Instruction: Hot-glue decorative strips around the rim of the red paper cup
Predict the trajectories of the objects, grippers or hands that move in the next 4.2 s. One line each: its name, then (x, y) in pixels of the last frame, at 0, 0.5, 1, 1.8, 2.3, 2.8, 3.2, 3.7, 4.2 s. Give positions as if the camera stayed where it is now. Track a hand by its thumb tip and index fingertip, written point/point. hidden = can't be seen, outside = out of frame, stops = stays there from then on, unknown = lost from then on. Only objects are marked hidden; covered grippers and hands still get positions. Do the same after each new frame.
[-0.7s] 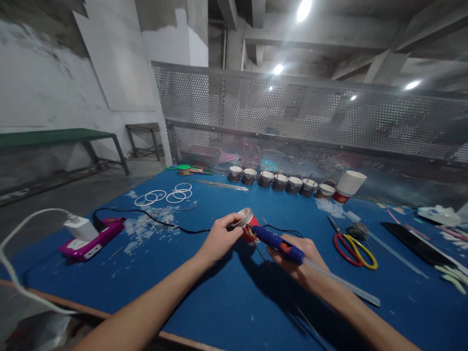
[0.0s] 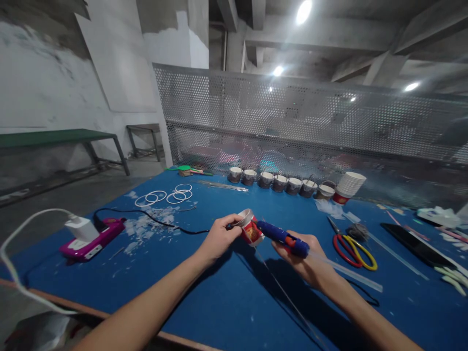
blue hot glue gun: (284, 239) (282, 239) (285, 235) (291, 230) (307, 210) (307, 212) stops
long gray decorative strip: (284, 291) (284, 291) (284, 291) (285, 293) (285, 290) (284, 286) (283, 286) (289, 303) (292, 299)
left hand: (241, 230)/(248, 230) (243, 229)/(250, 227) (241, 230)/(252, 226) (237, 231)/(248, 229) (238, 230)/(248, 228) (240, 227)/(247, 227) (240, 225)/(247, 223) (249, 230)/(256, 231) (257, 238)/(260, 241)
right hand: (275, 243)/(283, 254) (274, 245)/(281, 256) (276, 241)/(288, 253) (279, 236)/(298, 251) (300, 212)/(302, 225) unknown

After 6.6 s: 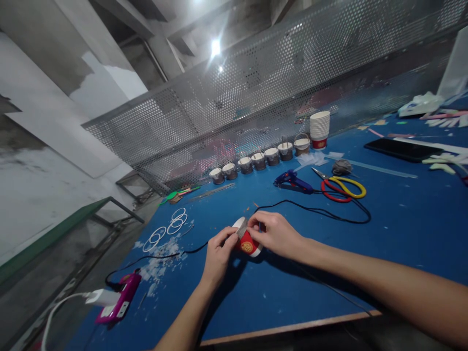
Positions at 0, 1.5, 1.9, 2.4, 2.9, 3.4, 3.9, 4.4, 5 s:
red paper cup: (247, 239) (242, 227) (247, 236) (247, 236) (237, 225) (242, 229) (244, 233) (227, 222) (231, 220)
blue hot glue gun: (290, 179) (290, 179) (290, 179) (290, 179) (290, 179) (289, 179) (282, 178) (255, 226) (252, 235)
long gray decorative strip: (301, 274) (303, 271) (307, 271) (305, 272) (291, 272) (298, 279) (301, 281) (286, 273) (286, 276)
left hand: (237, 235)/(243, 238) (239, 235)/(240, 237) (243, 236)/(244, 243) (239, 236)/(239, 244) (229, 231)/(230, 234) (234, 232)/(235, 236) (234, 233)/(236, 237) (223, 228)/(224, 232) (227, 229)/(229, 232)
right hand: (252, 229)/(251, 233) (248, 234)/(250, 239) (250, 228)/(250, 234) (250, 229)/(251, 233) (334, 145)/(323, 146) (292, 187)/(292, 182) (285, 188)/(284, 188) (254, 235)/(255, 236) (255, 243)/(254, 242)

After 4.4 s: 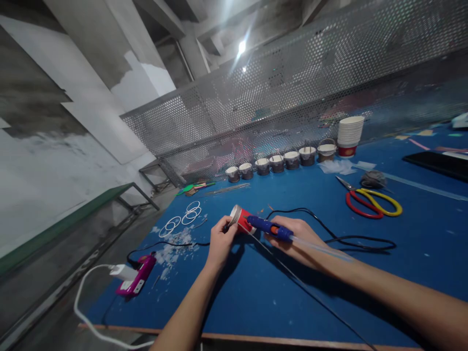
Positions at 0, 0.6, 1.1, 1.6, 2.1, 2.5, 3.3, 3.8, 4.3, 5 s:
red paper cup: (242, 219) (246, 218) (246, 219) (246, 220) (246, 224) (247, 225) (246, 227) (247, 228) (245, 224) (243, 223)
blue hot glue gun: (271, 228) (266, 237) (266, 240) (268, 235) (272, 228) (274, 223) (274, 222) (276, 219) (296, 186) (305, 189)
right hand: (269, 236)/(271, 238) (269, 245)/(268, 244) (270, 243)/(271, 246) (269, 243)/(272, 245) (271, 237)/(274, 241) (267, 231)/(274, 239) (266, 227)/(271, 236) (268, 226)/(274, 234) (291, 193)/(295, 203) unknown

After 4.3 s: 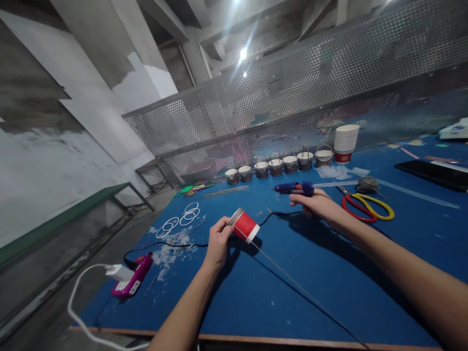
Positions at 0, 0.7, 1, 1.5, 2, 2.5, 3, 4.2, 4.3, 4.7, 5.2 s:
red paper cup: (244, 225) (243, 224) (252, 228) (258, 233) (262, 239) (262, 240) (262, 241) (265, 241) (265, 241) (266, 239) (262, 237)
blue hot glue gun: (295, 189) (304, 192) (307, 194) stops
long gray decorative strip: (299, 286) (298, 286) (301, 290) (304, 291) (307, 294) (306, 293) (307, 293) (312, 289) stops
left hand: (233, 228)/(234, 231) (234, 224)/(234, 232) (245, 228)/(244, 237) (255, 236)/(259, 239) (257, 242)/(261, 243) (255, 240)/(257, 245) (255, 236)/(260, 245) (254, 238)/(256, 247) (255, 238)/(257, 246) (257, 238)/(261, 243) (259, 238)/(258, 238)

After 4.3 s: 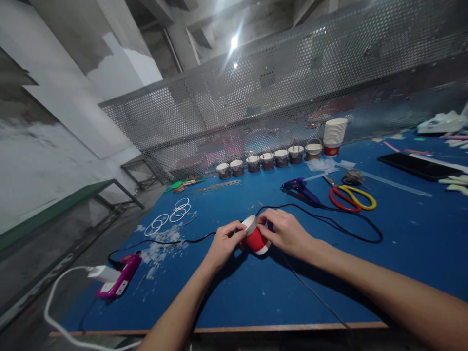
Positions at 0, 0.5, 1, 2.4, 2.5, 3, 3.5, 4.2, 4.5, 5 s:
red paper cup: (255, 235) (256, 233) (253, 231) (244, 220) (243, 220) (241, 221) (243, 220) (243, 224) stops
blue hot glue gun: (297, 187) (297, 187) (297, 187) (291, 187) (287, 187) (270, 236) (265, 242) (270, 239) (274, 235) (275, 236)
long gray decorative strip: (300, 279) (300, 279) (300, 278) (287, 272) (287, 273) (287, 272) (288, 274) (289, 278) stops
left hand: (245, 233)/(248, 240) (248, 232)/(251, 237) (249, 233)/(249, 233) (237, 227)/(237, 228) (236, 227)/(236, 228) (236, 226)/(238, 227) (239, 228)/(240, 229) (237, 230)/(244, 228) (238, 230)/(243, 232) (237, 231)/(241, 233)
right hand: (260, 225)/(260, 228) (261, 226)/(260, 228) (258, 227)/(259, 231) (292, 193)/(295, 194) (289, 193)/(292, 195) (263, 239)/(269, 241) (261, 242)/(268, 247) (265, 238)/(273, 245) (266, 236)/(277, 244) (267, 237)/(278, 247)

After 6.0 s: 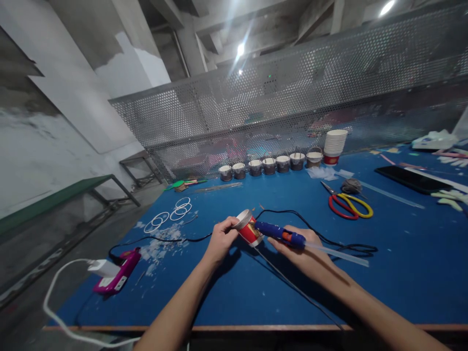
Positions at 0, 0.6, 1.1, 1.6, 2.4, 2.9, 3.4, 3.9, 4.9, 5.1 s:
red paper cup: (249, 228) (250, 226) (249, 229) (247, 227) (248, 225) (252, 222) (252, 227) (255, 233) (254, 242) (255, 243)
blue hot glue gun: (282, 235) (275, 244) (280, 233) (294, 216) (296, 192) stops
long gray decorative strip: (290, 280) (290, 279) (289, 279) (288, 279) (290, 279) (294, 281) (294, 274) (296, 277) (308, 281) (309, 283)
left hand: (241, 230)/(244, 234) (241, 232)/(245, 233) (239, 232)/(243, 233) (234, 231)/(238, 230) (240, 229)/(243, 228) (247, 230)/(251, 226) (247, 232)/(252, 228) (249, 233)/(251, 234) (247, 233)/(248, 239) (246, 233)/(248, 241)
right hand: (271, 235)/(286, 250) (267, 244)/(275, 252) (271, 237)/(281, 248) (286, 231)/(291, 234) (294, 197)/(298, 199) (260, 238)/(265, 234) (256, 228)/(255, 232) (259, 227)/(256, 231) (260, 229)/(254, 223) (260, 231)/(254, 230)

